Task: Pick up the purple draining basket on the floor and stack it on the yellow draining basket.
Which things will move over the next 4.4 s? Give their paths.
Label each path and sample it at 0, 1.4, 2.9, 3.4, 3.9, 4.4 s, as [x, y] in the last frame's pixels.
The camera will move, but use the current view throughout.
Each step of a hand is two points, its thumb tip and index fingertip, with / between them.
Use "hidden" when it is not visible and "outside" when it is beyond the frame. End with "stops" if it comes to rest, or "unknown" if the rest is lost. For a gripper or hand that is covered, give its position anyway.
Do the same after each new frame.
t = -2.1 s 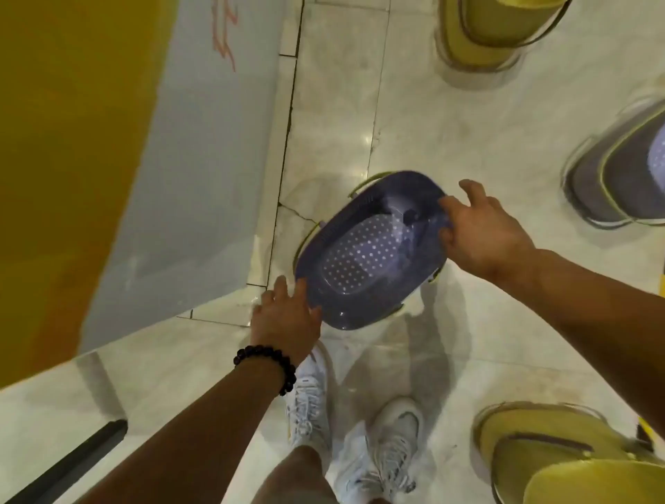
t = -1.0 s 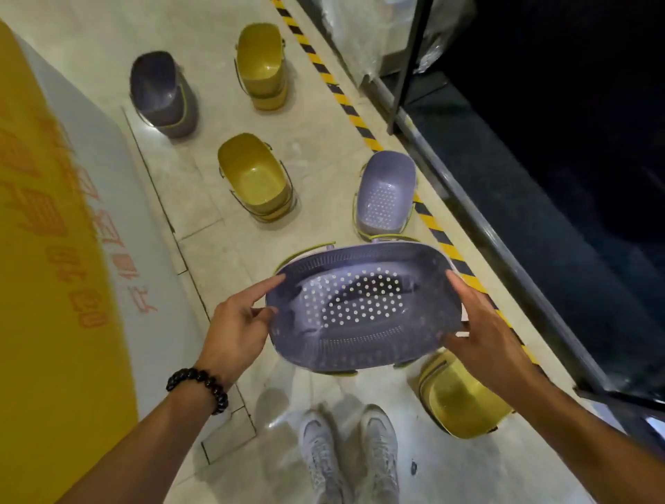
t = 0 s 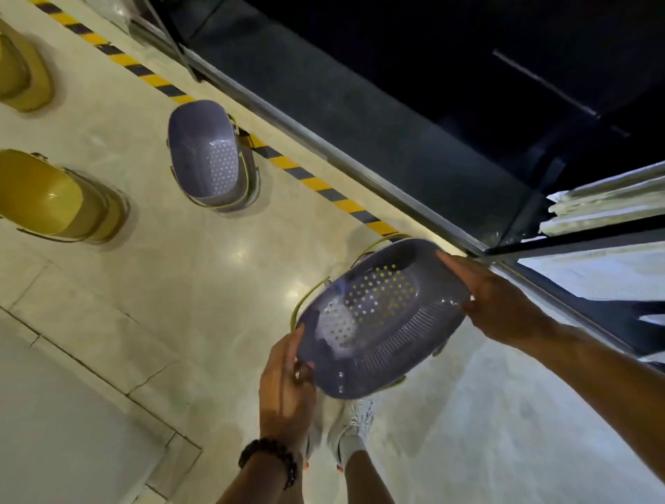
purple draining basket: [379, 317] [375, 299] [377, 258] stops
left hand: [308, 367]/[306, 330] [338, 317]/[335, 300] outside unknown
right hand: [448, 282]/[432, 257] [431, 293]/[420, 264] outside unknown

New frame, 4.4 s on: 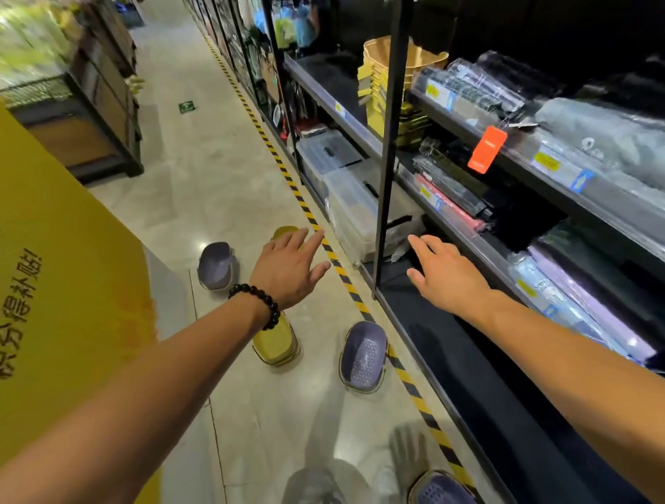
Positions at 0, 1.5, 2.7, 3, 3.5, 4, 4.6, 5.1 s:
purple draining basket: [365, 356] [365, 356] [379, 337] [380, 314] [394, 340] [472, 487] outside outside
left hand: [327, 261]/[320, 231] [358, 314]/[363, 304] [353, 316]/[363, 311] [351, 295]/[362, 289] [362, 320]/[372, 311] [428, 446]/[440, 435] [431, 496]/[438, 486] [438, 493]/[445, 479]
right hand: [412, 271]/[416, 237] [368, 361]/[380, 355] [404, 372]/[412, 357] [406, 339]/[415, 329] [422, 380]/[433, 358] outside outside outside

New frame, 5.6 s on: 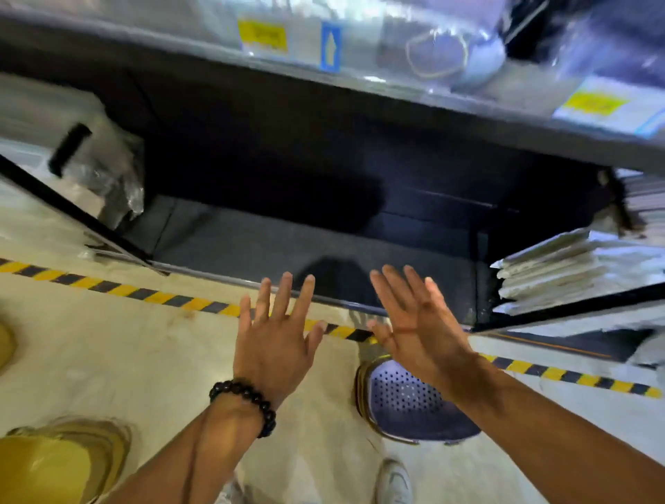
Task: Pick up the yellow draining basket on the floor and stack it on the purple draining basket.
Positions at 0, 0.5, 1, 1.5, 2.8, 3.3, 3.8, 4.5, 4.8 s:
yellow draining basket: [54, 468] [54, 468] [54, 468] [54, 468] [54, 468] [54, 468] [69, 472] [27, 418] outside
left hand: [317, 320]/[301, 278] outside unknown
right hand: [369, 314]/[379, 270] outside unknown

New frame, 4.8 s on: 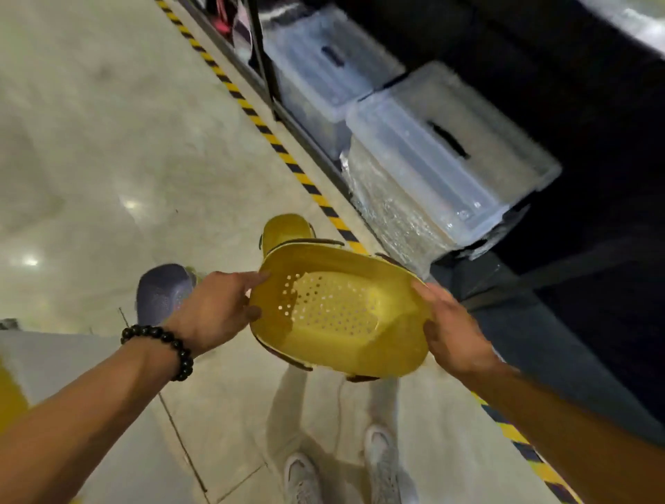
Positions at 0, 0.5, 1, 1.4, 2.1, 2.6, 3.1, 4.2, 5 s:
yellow draining basket: [340, 310] [574, 98] hidden hidden hidden hidden outside outside outside
left hand: [263, 312]/[270, 275] outside unknown
right hand: [423, 307]/[407, 288] outside unknown

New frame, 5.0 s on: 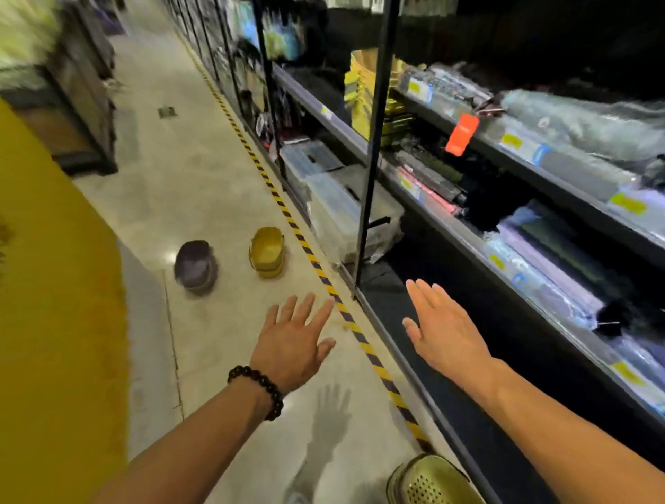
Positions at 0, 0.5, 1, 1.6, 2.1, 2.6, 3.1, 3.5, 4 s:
yellow draining basket: [267, 251] [267, 251] [267, 251] [267, 251] [267, 251] [267, 251] [267, 251] [272, 259] [282, 224]
left hand: [336, 337]/[333, 297] [192, 272]/[185, 237] [185, 235]/[178, 208] [211, 165]/[209, 150] [220, 160]/[226, 152] [239, 191]/[246, 187] [262, 227]/[268, 223] [263, 232]/[269, 229] [254, 201]/[266, 194]
right hand: [408, 322]/[416, 280] [270, 246]/[274, 211] [252, 209]/[252, 185] [267, 155]/[270, 142] [263, 162]/[272, 155] [261, 209]/[271, 206] [262, 253]/[271, 251] [270, 259]/[281, 260] [293, 220]/[296, 209]

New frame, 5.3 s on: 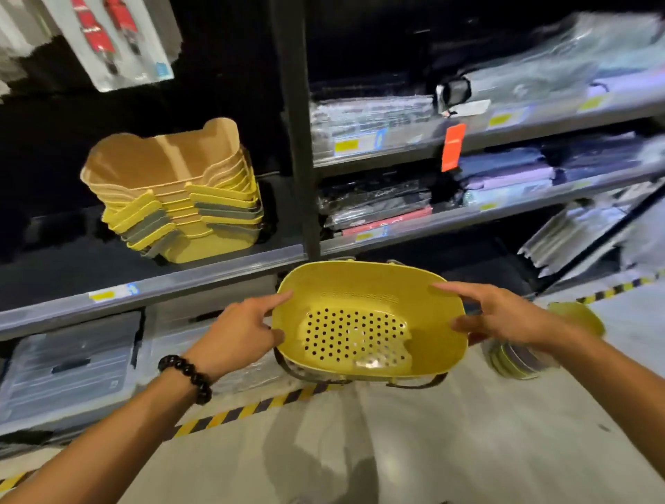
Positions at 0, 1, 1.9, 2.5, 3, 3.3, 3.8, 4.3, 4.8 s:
yellow draining basket: [369, 321] outside outside [634, 289] [579, 322] [578, 322] [590, 322] [590, 322] hidden
left hand: [280, 335]/[291, 290] [647, 289]/[656, 262] [656, 257]/[633, 237] [607, 324]/[587, 297] [560, 346]/[541, 329] [563, 340]/[539, 330] [615, 316]/[591, 298] outside/[636, 327] outside
right hand: [446, 325]/[429, 283] outside outside outside/[635, 260] [603, 304]/[585, 293] [598, 308]/[581, 295] [627, 292]/[602, 275] outside/[630, 283] [654, 393]/[604, 375]

